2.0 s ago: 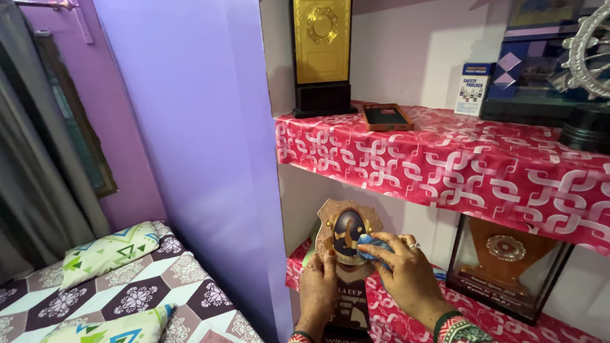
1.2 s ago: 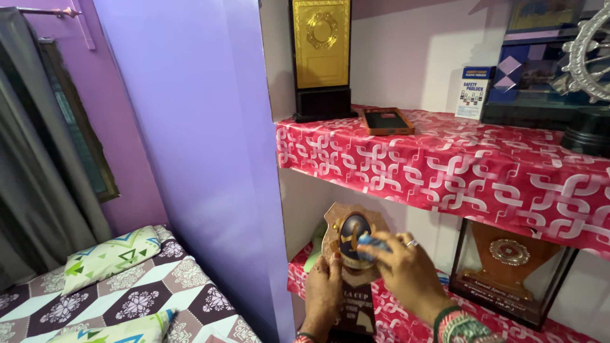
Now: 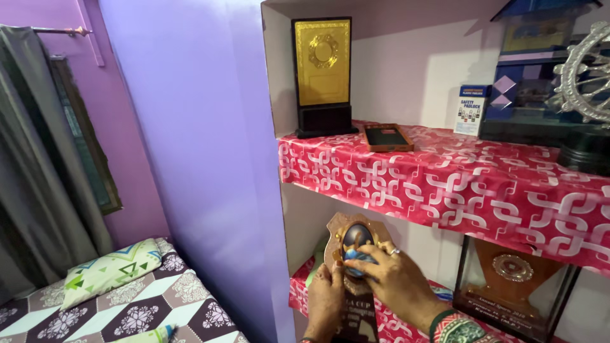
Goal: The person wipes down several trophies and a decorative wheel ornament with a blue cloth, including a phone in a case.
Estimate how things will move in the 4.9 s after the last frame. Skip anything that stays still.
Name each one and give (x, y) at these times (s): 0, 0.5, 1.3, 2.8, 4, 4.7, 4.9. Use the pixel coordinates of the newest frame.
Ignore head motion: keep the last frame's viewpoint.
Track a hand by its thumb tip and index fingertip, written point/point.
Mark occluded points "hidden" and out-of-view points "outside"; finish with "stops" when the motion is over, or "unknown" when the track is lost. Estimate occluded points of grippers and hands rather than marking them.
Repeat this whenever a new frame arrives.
shield-shaped trophy with dark base: (356, 282) (350, 294) (339, 311) (355, 298) (368, 315) (374, 311) (373, 307)
blue cloth: (357, 258) (377, 253) (393, 269) (362, 287) (362, 298) (371, 299) (368, 299)
left hand: (338, 264)/(338, 272) (335, 276)/(331, 277) (336, 293)/(331, 286) (337, 282)/(332, 285) (339, 288)/(354, 293) (350, 283)/(362, 286) (346, 289)/(356, 292)
right hand: (368, 280)/(349, 261) (383, 271)/(367, 252) (385, 254)/(380, 237) (364, 307)/(348, 292) (376, 319)/(354, 308) (384, 322)/(361, 314) (390, 321)/(366, 311)

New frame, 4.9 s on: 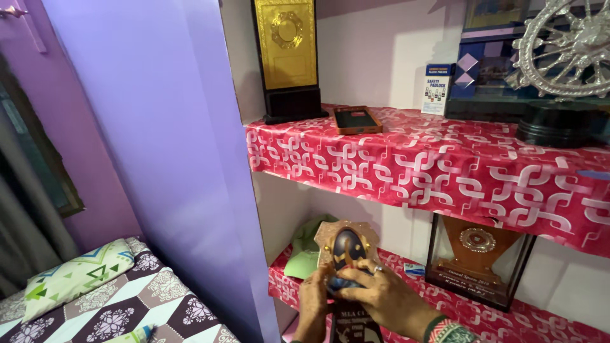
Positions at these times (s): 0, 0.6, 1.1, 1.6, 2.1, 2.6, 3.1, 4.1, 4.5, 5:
shield-shaped trophy with dark base: (350, 288) (346, 285) (347, 284) (351, 283) (352, 284) (350, 271) (344, 264) (331, 271) (338, 267) (328, 245)
blue cloth: (343, 282) (347, 286) (356, 285) (364, 279) (370, 274) (362, 264) (358, 248) (361, 295) (374, 288) (348, 258)
left hand: (322, 273)/(333, 275) (320, 265)/(330, 265) (321, 264)/(332, 266) (325, 264)/(335, 265) (328, 260)/(337, 260) (324, 245)/(331, 242) (314, 237)/(325, 236) (299, 245)/(310, 240) (346, 318)/(345, 292) (341, 283)/(335, 273)
right hand: (365, 301)/(341, 294) (365, 305)/(346, 294) (369, 310)/(356, 296) (374, 305)/(360, 290) (379, 297)/(366, 285) (370, 286)/(358, 274) (372, 266)/(352, 256) (333, 289)/(332, 265) (346, 290)/(345, 264) (337, 275)/(345, 236)

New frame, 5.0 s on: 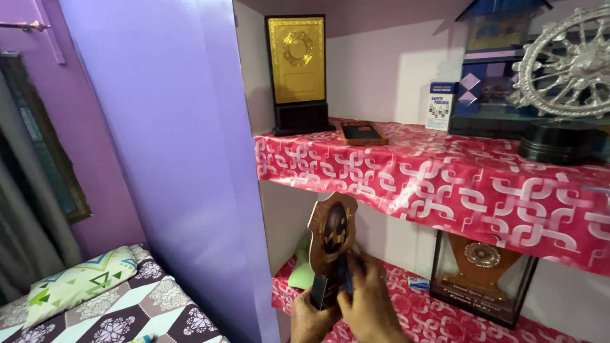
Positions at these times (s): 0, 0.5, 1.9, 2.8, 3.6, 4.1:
shield-shaped trophy with dark base: (332, 259) (331, 260) (316, 268) (315, 269) (304, 267) (309, 266)
blue cloth: (352, 272) (348, 282) (333, 278) (338, 287) (327, 309) (335, 310)
left hand: (344, 298)/(338, 288) (348, 295)/(341, 297) (308, 283)/(324, 286) (303, 278)/(319, 289) (294, 276)/(309, 286) (299, 281)/(313, 290)
right hand: (340, 289)/(349, 250) (342, 279)/(345, 267) (335, 292)/(325, 271) (351, 308)/(332, 295) (335, 329)/(323, 319) (343, 329)/(330, 319)

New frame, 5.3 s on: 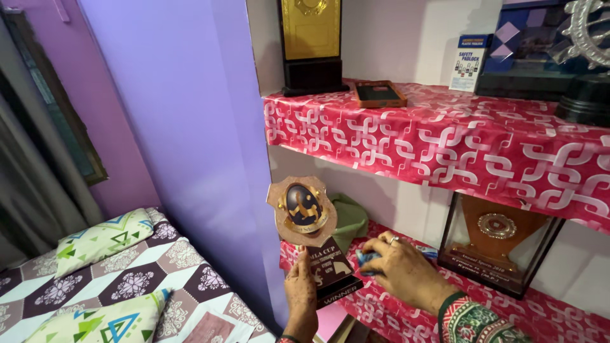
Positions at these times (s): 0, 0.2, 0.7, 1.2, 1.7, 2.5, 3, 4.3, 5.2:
shield-shaped trophy with dark base: (315, 240) (314, 237) (311, 242) (322, 237) (306, 255) (298, 263) (315, 265) (319, 255) (309, 266)
blue cloth: (368, 260) (327, 282) (396, 296) (380, 304) (366, 300) (363, 301) (363, 297) (376, 304) (351, 279)
left hand: (302, 253)/(313, 251) (306, 253)/(318, 258) (301, 258)/(315, 263) (311, 256)/(319, 254) (351, 256)/(315, 254) (340, 263)/(315, 259) (346, 289)/(320, 261) (342, 265)/(339, 262) (324, 270)/(331, 267)
right hand: (372, 281)/(359, 271) (335, 304)/(322, 287) (383, 271)/(380, 265) (363, 263)/(356, 269) (354, 271)/(353, 273) (366, 309)/(358, 296) (355, 293)/(345, 278) (358, 271)/(353, 264) (357, 285)/(350, 280)

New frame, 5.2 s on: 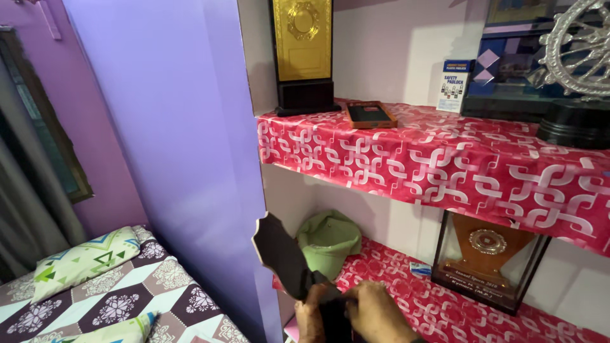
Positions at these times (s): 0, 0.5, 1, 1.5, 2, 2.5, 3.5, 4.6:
shield-shaped trophy with dark base: (303, 284) (312, 283) (315, 279) (321, 279) (326, 276) (330, 282) (339, 282) (351, 291)
blue cloth: (346, 298) (333, 285) (335, 286) (350, 274) (364, 265) (352, 282) (367, 271) (367, 261)
left hand: (318, 289)/(325, 286) (310, 272)/(331, 273) (309, 275)/(324, 273) (320, 279)/(315, 267) (321, 276)/(334, 279) (312, 281)/(327, 278) (290, 289)/(313, 269) (320, 316)/(331, 277)
right hand: (351, 305)/(344, 299) (333, 287)/(332, 264) (344, 286)/(334, 269) (355, 288)/(340, 274) (371, 273)/(355, 256) (361, 297)/(346, 283) (373, 286)/(360, 274) (370, 276)/(361, 265)

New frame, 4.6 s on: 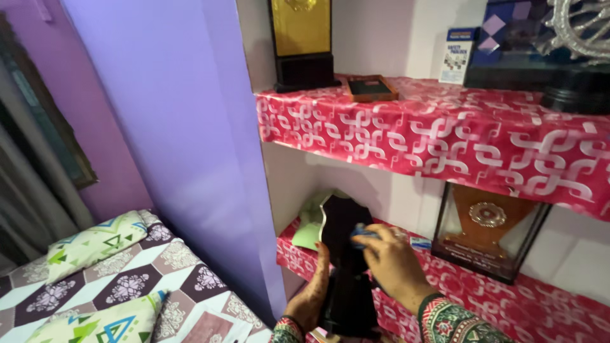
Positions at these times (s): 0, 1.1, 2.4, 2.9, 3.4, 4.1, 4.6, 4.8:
shield-shaped trophy with dark base: (348, 265) (355, 282) (361, 292) (361, 287) (362, 288) (364, 290) (366, 291) (358, 289)
blue cloth: (363, 235) (345, 249) (377, 221) (376, 230) (368, 237) (357, 270) (367, 251) (347, 263)
left hand: (318, 290)/(328, 252) (321, 297)/(333, 263) (322, 298)/(334, 267) (323, 297)/(334, 266) (327, 292)/(338, 262) stops
right hand: (366, 249)/(357, 239) (348, 270)/(336, 252) (374, 222)/(369, 209) (371, 238)/(361, 222) (367, 254)/(354, 241) (377, 287)/(358, 282) (372, 266)/(359, 252) (351, 283)/(338, 269)

